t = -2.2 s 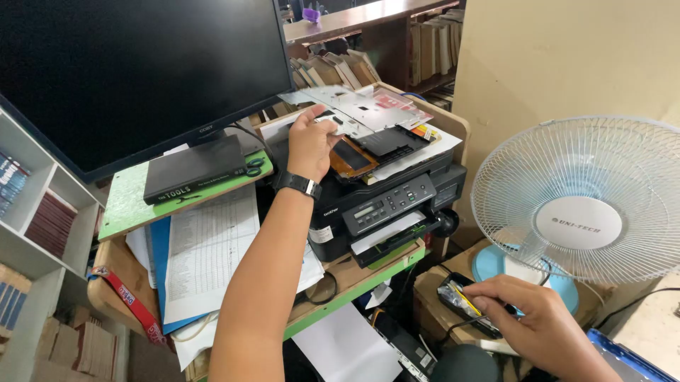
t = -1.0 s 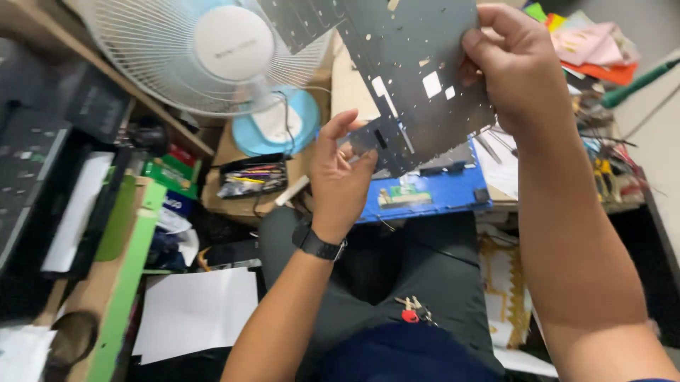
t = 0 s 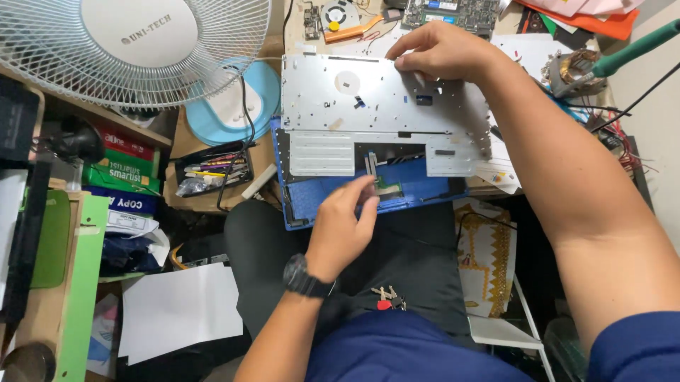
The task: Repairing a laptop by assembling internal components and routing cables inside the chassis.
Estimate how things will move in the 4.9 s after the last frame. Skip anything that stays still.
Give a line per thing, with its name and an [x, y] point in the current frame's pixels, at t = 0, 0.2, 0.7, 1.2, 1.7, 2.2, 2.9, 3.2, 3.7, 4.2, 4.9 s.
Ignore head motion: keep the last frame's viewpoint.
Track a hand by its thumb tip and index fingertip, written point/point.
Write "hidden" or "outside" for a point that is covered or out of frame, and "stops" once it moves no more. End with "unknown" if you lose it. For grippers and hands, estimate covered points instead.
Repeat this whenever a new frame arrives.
silver metal keyboard backing plate: [385, 111] [387, 110] [382, 113] [379, 118] [373, 122] [369, 125] [360, 144] [359, 147] [360, 148] [357, 145] [356, 143]
left hand: [373, 197]/[370, 176] [362, 215]/[361, 196] [367, 173]/[374, 142] [367, 188]/[383, 156] [375, 182]/[373, 150] [373, 186]/[375, 159] [374, 212]/[378, 195] [376, 210]/[378, 191] [379, 208]/[379, 182] [371, 196]/[365, 172] [345, 188]/[334, 163]
right hand: [399, 67]/[389, 62] [401, 65]/[390, 63] [398, 68]/[393, 66] [390, 72]/[385, 67] [384, 76]/[378, 71] [379, 78]/[373, 72] [361, 96]/[353, 92] [360, 101]/[352, 96] [361, 102]/[357, 97] [360, 95]/[364, 90] [361, 97]/[361, 91]

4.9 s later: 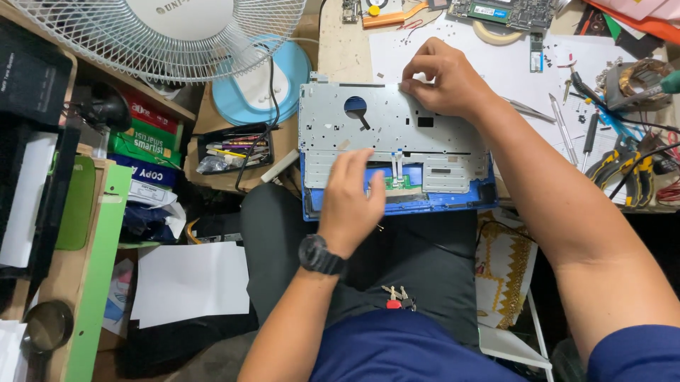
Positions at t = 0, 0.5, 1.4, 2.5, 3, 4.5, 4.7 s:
thin antenna cable: hidden [359, 206] [353, 206] [339, 197] [277, 191] [262, 181] [262, 179]
left hand: [381, 177]/[373, 151] [289, 172]/[288, 166] [338, 215]/[337, 211] [325, 196]/[328, 188] [253, 194]/[253, 189] [228, 194]/[227, 188] [228, 194]/[227, 188]

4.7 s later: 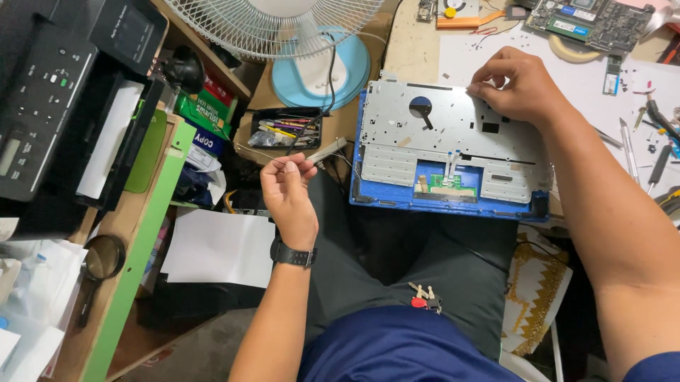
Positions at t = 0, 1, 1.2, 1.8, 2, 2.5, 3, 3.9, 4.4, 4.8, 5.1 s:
silver metal keyboard backing plate: [453, 139] [450, 143] [451, 143] [449, 146] [451, 147] [450, 146] [450, 146] [461, 146] [465, 145] [460, 146] [460, 146]
thin antenna cable: [321, 158] [327, 158] [325, 159] [349, 173] [356, 168] [356, 168] [356, 168] hidden hidden hidden hidden
left hand: [289, 166]/[289, 160] [299, 165]/[297, 157] [299, 165]/[293, 156] [340, 186]/[338, 176] [359, 188]/[355, 173] [366, 189]/[358, 172] [372, 188]/[358, 171] [467, 104]/[457, 103] stops
right hand: [471, 91]/[474, 85] [465, 94]/[467, 86] [465, 94]/[468, 88] [465, 94]/[467, 89] [467, 99]/[468, 93] [468, 99]/[471, 96] [469, 98]/[472, 94] [537, 65]/[542, 51] [537, 176]/[539, 160] [534, 178]/[533, 170] [534, 176]/[535, 169]

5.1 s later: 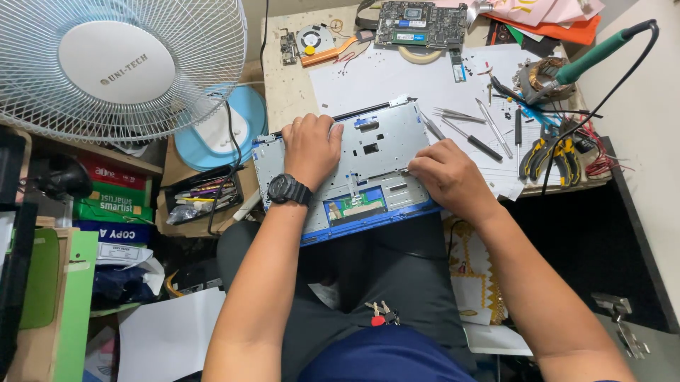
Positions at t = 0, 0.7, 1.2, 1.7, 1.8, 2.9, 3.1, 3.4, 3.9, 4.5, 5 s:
left hand: [340, 129]/[333, 128] [347, 136]/[341, 125] [390, 170]/[385, 167] [386, 181]/[386, 169] [378, 187]/[376, 173] [283, 187]/[269, 174] [284, 187]/[269, 174] [284, 188]/[268, 173] [286, 188]/[270, 173] [287, 188]/[269, 170] [392, 225]/[391, 203]
right hand: [416, 173]/[412, 167] [413, 168]/[412, 163] [412, 161]/[411, 154] [432, 148]/[429, 139] [431, 147]/[430, 138] [424, 145]/[428, 138] [424, 146]/[427, 138] [426, 146]/[428, 139] [426, 145]/[427, 137] [426, 155]/[433, 135] [437, 196]/[433, 183]

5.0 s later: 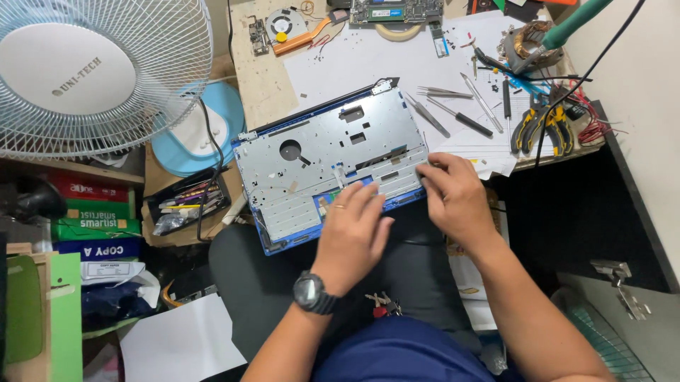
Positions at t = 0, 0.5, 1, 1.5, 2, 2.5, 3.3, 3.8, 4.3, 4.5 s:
left hand: [381, 216]/[378, 193] [389, 212]/[390, 187] [382, 207]/[384, 192] [381, 209]/[379, 192] [380, 209]/[380, 189] [379, 206]/[383, 179] [391, 211]/[388, 181] [406, 175]/[406, 150] [404, 135]/[421, 122] [412, 136]/[416, 135]
right hand: [427, 181]/[421, 167] [419, 195]/[418, 177] [416, 198]/[418, 179] [397, 207]/[391, 189] [396, 209]/[391, 186] [431, 164]/[431, 147] [432, 154]/[428, 140] [432, 150]/[427, 137] [435, 142]/[431, 126] [435, 148]/[430, 135]

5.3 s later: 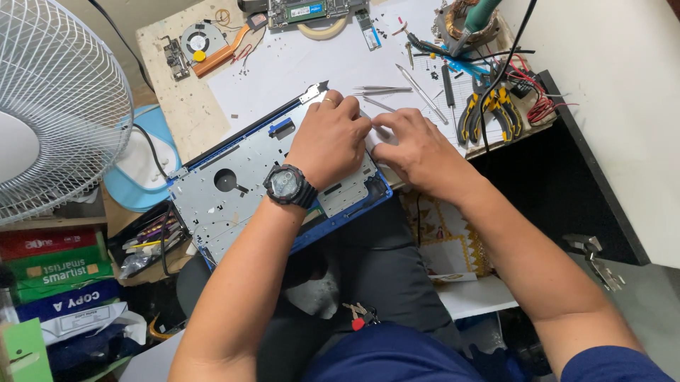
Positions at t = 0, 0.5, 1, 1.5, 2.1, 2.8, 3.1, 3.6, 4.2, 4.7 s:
left hand: [359, 136]/[360, 135] [358, 138]/[358, 136] [356, 146]/[357, 140] [362, 151]/[363, 152] [365, 154]/[366, 153] [360, 169]/[359, 160] [320, 246]/[317, 238] [338, 221]/[351, 216] [338, 213]/[336, 204] [337, 214]/[333, 205]
right hand: [393, 162]/[379, 155] [397, 193]/[389, 182] [386, 184]/[383, 178] [397, 199]/[392, 188] [397, 201]/[388, 187] [396, 184]/[390, 168] [386, 203]/[384, 187] [358, 220]/[344, 210] [362, 215]/[356, 205] [364, 212]/[359, 191]

